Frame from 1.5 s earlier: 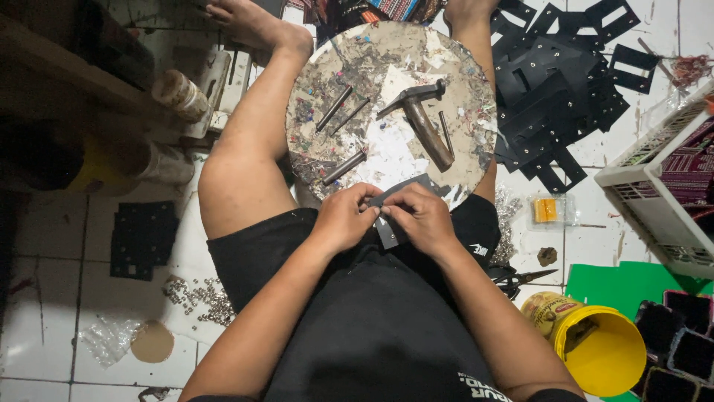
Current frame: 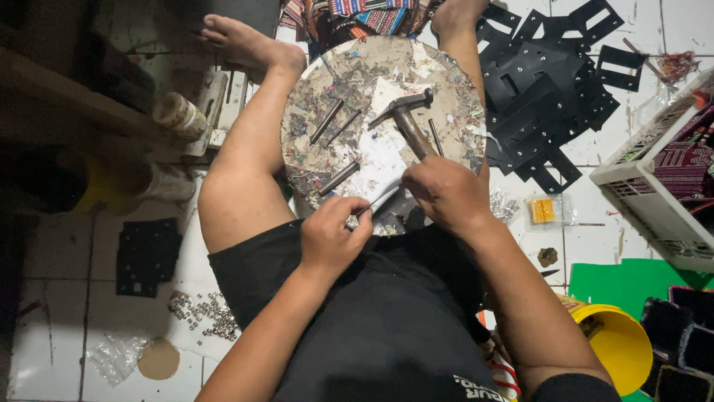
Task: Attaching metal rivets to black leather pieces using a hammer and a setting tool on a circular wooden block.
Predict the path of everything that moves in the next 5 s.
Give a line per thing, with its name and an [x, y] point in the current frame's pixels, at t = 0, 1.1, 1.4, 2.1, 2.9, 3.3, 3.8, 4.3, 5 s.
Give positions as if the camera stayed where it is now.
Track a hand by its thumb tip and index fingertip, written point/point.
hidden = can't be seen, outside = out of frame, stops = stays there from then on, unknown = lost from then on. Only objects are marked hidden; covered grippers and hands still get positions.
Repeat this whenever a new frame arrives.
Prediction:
black slotted leather piece: [383, 199] [371, 179] stops
thick metal setting tool: [340, 178] [340, 178] [340, 178] [328, 171] [319, 166] stops
left hand: [368, 212]/[368, 205] [400, 238]/[391, 209] [404, 247]/[392, 209] [348, 194]/[343, 171] [324, 177]/[310, 159] [267, 222]/[256, 207] [164, 331]/[162, 323] [177, 330]/[182, 317] [198, 342]/[197, 339]
right hand: [412, 182]/[407, 181] [402, 196]/[399, 181] [393, 197]/[390, 178] [378, 192]/[385, 168] [377, 198]/[388, 173] [380, 198]/[388, 172] [388, 191]/[397, 168] stops

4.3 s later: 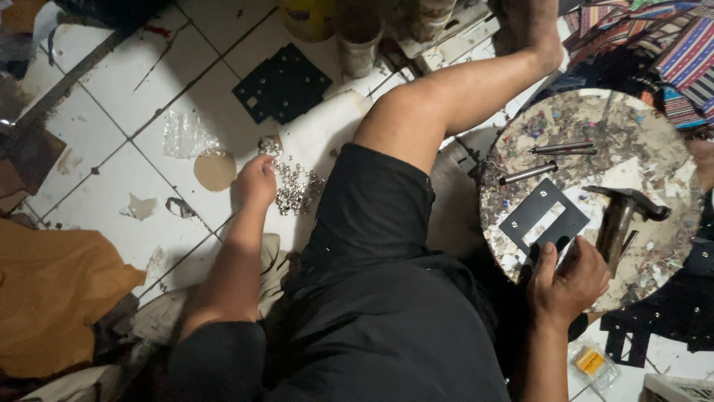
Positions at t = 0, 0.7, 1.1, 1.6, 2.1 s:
small metal rivet: hidden hidden hidden [266, 162] [386, 181]
left hand: [266, 167]/[274, 160] [265, 189]/[263, 186] [254, 189]/[252, 185] [268, 166]/[261, 158] [384, 182]/[380, 167]
right hand: [552, 245]/[581, 240] [551, 244]/[578, 239] [550, 243]/[576, 238] [552, 246]/[578, 240] [534, 264]/[552, 256]

